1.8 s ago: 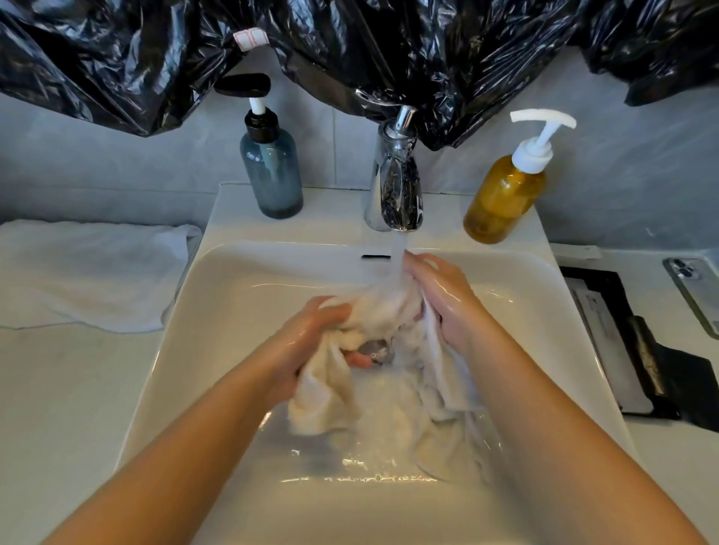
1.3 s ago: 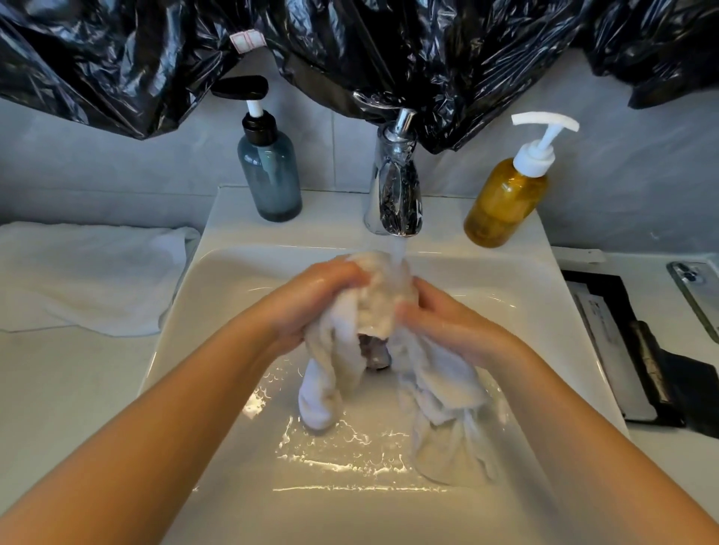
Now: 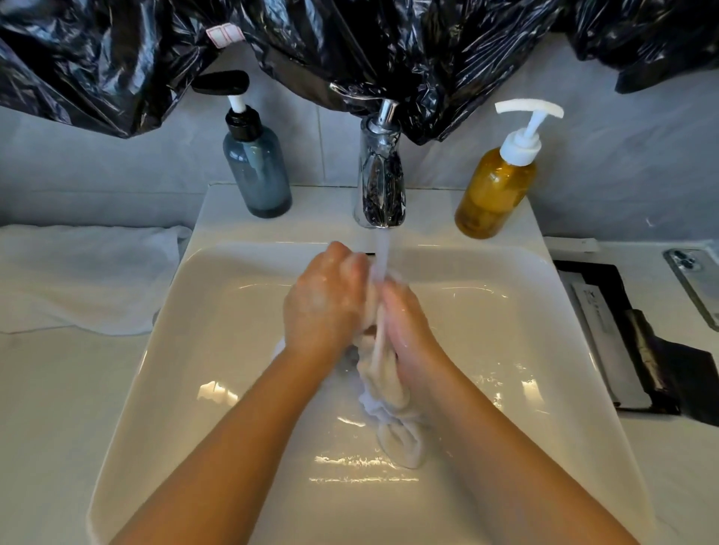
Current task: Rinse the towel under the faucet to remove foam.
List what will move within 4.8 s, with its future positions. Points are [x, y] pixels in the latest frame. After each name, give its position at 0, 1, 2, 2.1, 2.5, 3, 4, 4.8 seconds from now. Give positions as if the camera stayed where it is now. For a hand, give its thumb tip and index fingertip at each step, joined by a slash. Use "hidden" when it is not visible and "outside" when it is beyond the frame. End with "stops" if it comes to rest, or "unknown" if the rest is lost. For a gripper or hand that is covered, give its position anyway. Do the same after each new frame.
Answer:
wet white towel: [376, 348] [387, 304] [312, 297] [312, 312] [305, 295] [335, 333] [355, 358] [338, 282]
left hand: [363, 254]/[358, 269] [377, 262]/[371, 261] [312, 144]/[297, 182] [331, 163]/[309, 196] [351, 134]/[341, 184] [328, 399]/[305, 325] [356, 269]/[372, 277] [318, 255]/[320, 241]
right hand: [360, 272]/[354, 283] [407, 257]/[389, 249] [458, 285]/[456, 275] [445, 303]/[445, 289] [337, 329]/[336, 309] [387, 271]/[379, 254] [365, 253]/[359, 268] [378, 251]/[381, 252]

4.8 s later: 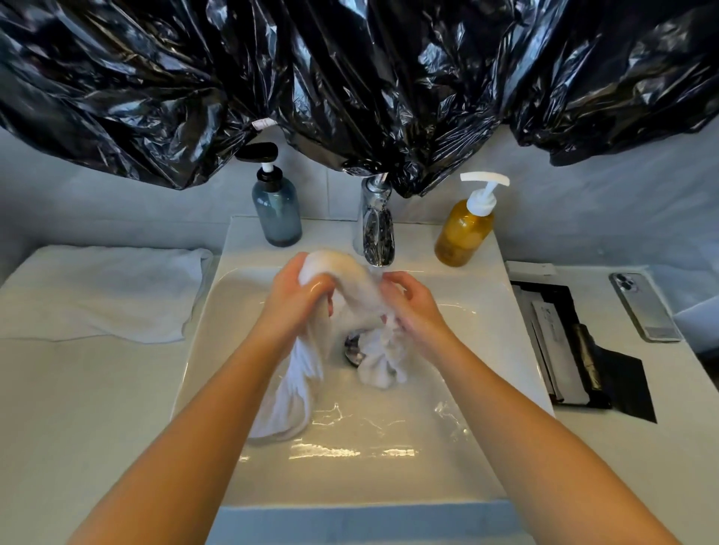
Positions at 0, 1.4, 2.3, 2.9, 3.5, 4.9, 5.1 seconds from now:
wet white towel: [343, 303] [326, 302] [384, 313] [449, 234] [344, 291] [374, 336] [367, 328]
left hand: [329, 284]/[330, 273] [347, 249]/[353, 234] [404, 214]/[414, 166] [495, 102]/[504, 66] [228, 200]/[248, 172] [377, 311]/[368, 300] [359, 295]/[361, 298]
right hand: [373, 279]/[376, 280] [345, 319]/[352, 257] [423, 199]/[417, 180] [355, 297]/[379, 282] [363, 364]/[368, 319] [373, 328]/[371, 306] [368, 321]/[377, 305]

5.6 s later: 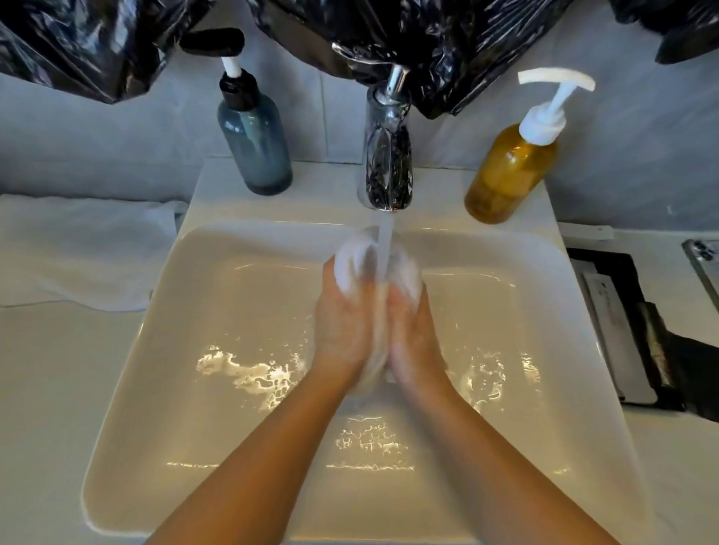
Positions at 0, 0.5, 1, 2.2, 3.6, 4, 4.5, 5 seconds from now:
wet white towel: [376, 287] [375, 288] [382, 280] [376, 294] [384, 300] [384, 303] [379, 314] [382, 331]
left hand: [377, 252]/[358, 251] [369, 251]/[364, 248] [379, 271]/[360, 236] [354, 296]/[338, 244] [362, 289]/[360, 252] [352, 275]/[391, 285] [347, 293]/[344, 289] [346, 301]/[388, 315]
right hand: [379, 272]/[378, 271] [375, 269]/[366, 267] [373, 291]/[397, 258] [448, 252]/[403, 249] [437, 251]/[390, 264] [416, 272]/[409, 255] [440, 254]/[401, 263] [403, 285]/[393, 279]

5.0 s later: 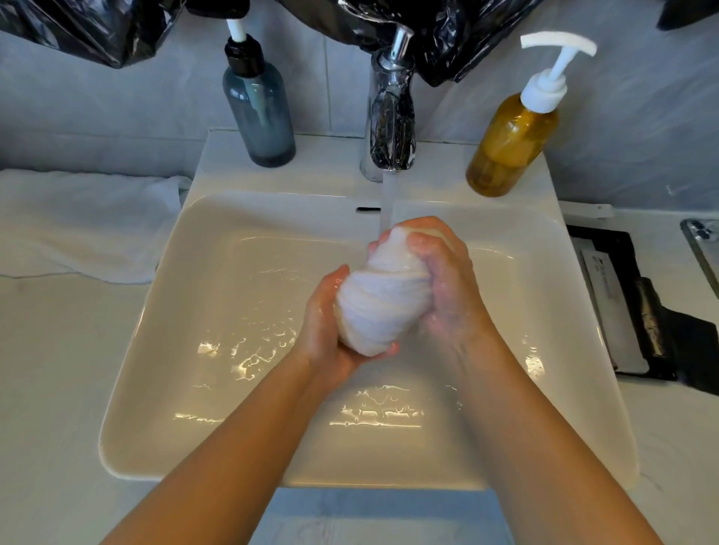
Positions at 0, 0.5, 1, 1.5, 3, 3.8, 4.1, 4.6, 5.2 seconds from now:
wet white towel: [384, 294] [386, 263] [388, 247] [369, 251] [351, 253] [368, 255] [386, 249] [385, 251] [378, 241]
left hand: [349, 268]/[390, 282] [364, 226]/[365, 216] [362, 229]/[388, 227] [325, 226]/[332, 228] [307, 237]/[343, 236] [330, 222]/[338, 231] [349, 223]/[352, 230] [387, 286]/[372, 235] [365, 252]/[381, 232]
right hand: [405, 246]/[395, 242] [443, 212]/[407, 220] [404, 219]/[405, 213] [413, 196]/[388, 214] [364, 218]/[385, 199] [415, 214]/[398, 220] [425, 221]/[400, 223] [386, 211]/[412, 183] [391, 204]/[389, 183]

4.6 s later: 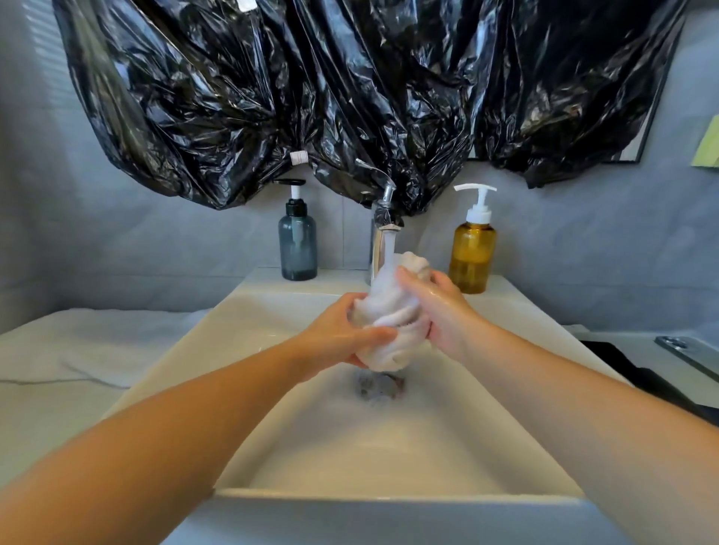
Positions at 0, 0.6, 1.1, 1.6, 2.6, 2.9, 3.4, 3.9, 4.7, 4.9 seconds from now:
wet white towel: [391, 312] [384, 300] [384, 308] [380, 292] [379, 307] [376, 305] [384, 308] [402, 293] [388, 313] [378, 318]
left hand: [396, 332]/[379, 303] [374, 305]/[386, 289] [383, 311]/[381, 295] [364, 303]/[358, 283] [389, 297]/[386, 292] [385, 310]/[368, 284] [382, 316]/[373, 297] [409, 327]/[382, 283] [376, 295]/[370, 300] [368, 282]/[369, 307]
right hand: [388, 262]/[406, 273] [391, 261]/[389, 262] [393, 285]/[391, 267] [396, 273]/[387, 266] [400, 286]/[398, 269] [397, 292]/[387, 272] [396, 263]/[385, 276] [408, 269]/[406, 284] [418, 276]/[395, 294] [417, 285]/[396, 301]

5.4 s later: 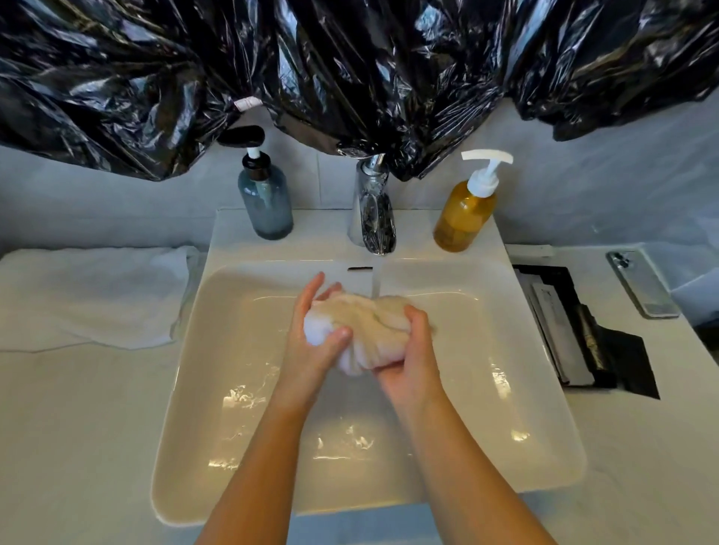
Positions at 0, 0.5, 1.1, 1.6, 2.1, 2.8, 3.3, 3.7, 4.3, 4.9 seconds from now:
wet white towel: [362, 330] [364, 353] [376, 383] [370, 369] [378, 380] [373, 368] [369, 360] [349, 327] [366, 316] [406, 311]
left hand: [359, 329]/[325, 278] [328, 328]/[348, 328] [394, 420]/[389, 346] [353, 357]/[345, 346] [396, 392]/[379, 362] [345, 351]/[354, 345] [339, 345]/[359, 338] [318, 325]/[341, 305] [304, 296]/[354, 292] [372, 294]/[377, 302]
right hand: [399, 305]/[373, 307] [377, 334]/[374, 314] [385, 330]/[360, 335] [393, 334]/[376, 333] [393, 327]/[371, 342] [397, 330]/[385, 322] [400, 322]/[384, 324] [371, 292]/[363, 289] [396, 276]/[377, 279] [441, 285]/[412, 282]

